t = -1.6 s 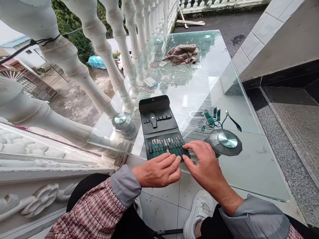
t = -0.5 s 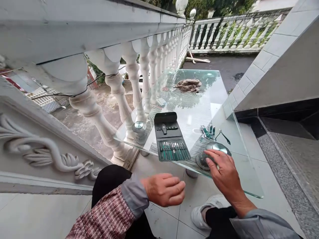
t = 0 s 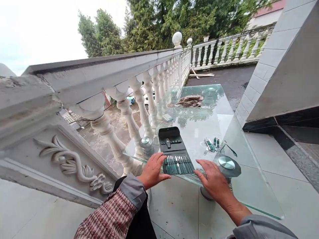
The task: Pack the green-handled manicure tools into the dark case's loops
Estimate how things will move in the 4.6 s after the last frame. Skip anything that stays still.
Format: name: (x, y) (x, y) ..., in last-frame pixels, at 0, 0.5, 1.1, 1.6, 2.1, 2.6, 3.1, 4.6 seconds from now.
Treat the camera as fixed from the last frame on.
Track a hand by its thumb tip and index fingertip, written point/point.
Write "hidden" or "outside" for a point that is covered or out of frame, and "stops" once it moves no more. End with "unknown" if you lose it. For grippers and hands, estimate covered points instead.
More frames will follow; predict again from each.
dark green manicure case: (174, 151) (174, 151) (175, 149) (176, 150) (184, 153) (183, 147) (183, 147) (186, 156)
green-handled cuticle nippers: (227, 147) (227, 147) (227, 147) (227, 147) (228, 146) (195, 150) (189, 148) (193, 149)
left hand: (170, 179)/(167, 158) (172, 182)/(173, 157) (184, 167)/(184, 151) (193, 176)/(190, 155) (205, 177)/(199, 159) (194, 152)/(194, 154) (190, 143)/(189, 151) (191, 161)/(192, 158)
right hand: (196, 170)/(196, 161) (192, 176)/(192, 166) (190, 157)/(187, 153) (217, 147)/(214, 143) (234, 146)/(236, 151) (196, 148)/(194, 147) (194, 151)/(191, 145) (193, 154)/(195, 146)

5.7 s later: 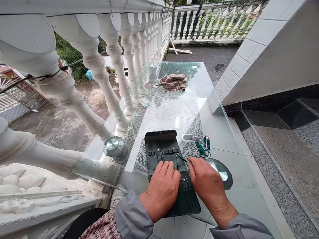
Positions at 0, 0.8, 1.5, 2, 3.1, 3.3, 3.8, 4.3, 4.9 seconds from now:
dark green manicure case: (169, 171) (168, 170) (169, 171) (169, 171) (169, 172) (169, 173) (173, 179) (171, 181) (170, 181)
large green nail clipper: (199, 147) (199, 147) (198, 145) (197, 143) (200, 142) (206, 142) (186, 147) (169, 152) (163, 154)
left hand: (175, 178)/(176, 174) (177, 182)/(177, 174) (176, 180)/(177, 169) (178, 180)/(177, 167) (157, 158)/(158, 143) (155, 155)/(157, 141) (162, 166)/(167, 169) (163, 176)/(164, 176) (160, 171)/(164, 172)
right hand: (190, 162)/(188, 164) (189, 164)/(187, 165) (196, 147)/(198, 144) (198, 146)/(198, 140) (198, 146)/(200, 144) (198, 143)/(199, 147) (191, 142)/(186, 146) (168, 152)/(168, 142) (162, 153)/(161, 144)

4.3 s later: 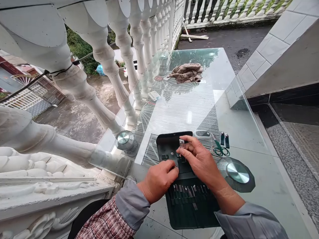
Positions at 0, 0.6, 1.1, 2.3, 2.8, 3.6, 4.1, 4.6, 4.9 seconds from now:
large green nail clipper: (182, 148) (175, 150) (171, 153) (172, 159) stops
small green nail clipper: (227, 141) (227, 141) (227, 141) (227, 141) (227, 141) (227, 141) (227, 138) (231, 145) (199, 147)
left hand: (175, 172)/(176, 172) (172, 166)/(176, 168) (169, 160)/(174, 164) (178, 173)/(180, 175) (184, 176)/(184, 177) (188, 181)/(189, 176) (191, 184)/(190, 175) (191, 187)/(191, 176) (188, 186)/(191, 176)
right hand: (181, 148)/(181, 137) (174, 148)/(173, 139) (172, 151)/(167, 146) (239, 147)/(236, 141) (222, 149)/(224, 154) (225, 154)/(226, 159) (230, 141)/(226, 132) (229, 144)/(229, 137) (196, 146)/(199, 138)

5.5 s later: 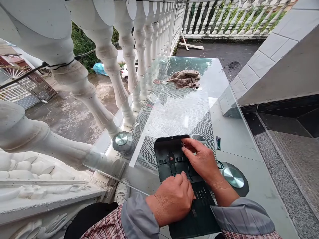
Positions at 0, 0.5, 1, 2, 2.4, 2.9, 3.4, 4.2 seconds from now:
small green nail clipper: (183, 148) (184, 149) (184, 149) (184, 160) stops
small green nail clipper: (219, 143) (219, 143) (219, 143) (219, 143) (219, 143) (218, 142) (216, 140) (182, 162)
left hand: (195, 197)/(190, 180) (194, 196)/(190, 180) (193, 196)/(190, 181) (193, 196)/(190, 181) (191, 195)/(189, 180) (196, 195)/(192, 174) (195, 195)/(193, 176) (183, 170)/(182, 176)
right hand: (184, 148)/(181, 142) (184, 143)/(183, 139) (183, 142)/(181, 139) (181, 147)/(181, 155) (218, 137)/(216, 136) (219, 144)/(217, 138) (215, 140)/(216, 135) (185, 164)/(182, 159)

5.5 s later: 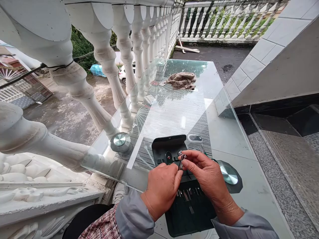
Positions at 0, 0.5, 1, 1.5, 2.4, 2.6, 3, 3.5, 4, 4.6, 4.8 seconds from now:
small green nail clipper: (181, 162) (183, 165) (182, 149) (177, 149) (175, 158) (176, 159) (178, 161) stops
left hand: (179, 171)/(175, 179) (183, 174)/(178, 179) (185, 185)/(181, 186) (185, 188)/(182, 177) (185, 188)/(183, 178) (185, 188)/(182, 177) (184, 186)/(182, 177) (185, 185)/(183, 175) (184, 185)/(182, 176) stops
right hand: (182, 160)/(182, 154) (186, 159)/(183, 153) (183, 145)/(187, 142) (176, 144)/(175, 142) (174, 146)/(176, 155) (173, 147)/(176, 156) (199, 139)/(193, 139) (194, 157)/(189, 151) (191, 154)/(184, 147) (205, 154)/(208, 157) (210, 156)/(210, 159)

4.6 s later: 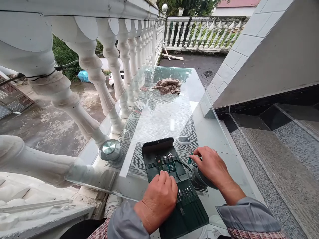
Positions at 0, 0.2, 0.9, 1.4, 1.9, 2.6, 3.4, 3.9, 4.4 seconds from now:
small green-handled scissors: (193, 160) (195, 160) (199, 153) (189, 185) (176, 187) (170, 184) (173, 181) (169, 178) (169, 177)
left hand: (172, 187)/(173, 177) (172, 187)/(173, 177) (171, 190)/(172, 179) (188, 204)/(189, 193) (183, 208)/(181, 205) (176, 200)/(174, 198) (180, 207)/(182, 196) (180, 210)/(181, 202) (180, 210)/(182, 203)
right hand: (192, 155)/(194, 157) (196, 156)/(197, 159) (199, 154)/(199, 153) (184, 175)/(184, 174) (180, 190)/(180, 192) (185, 197)/(178, 199) (184, 194)/(181, 201) (178, 192)/(175, 198) (177, 191)/(176, 199)

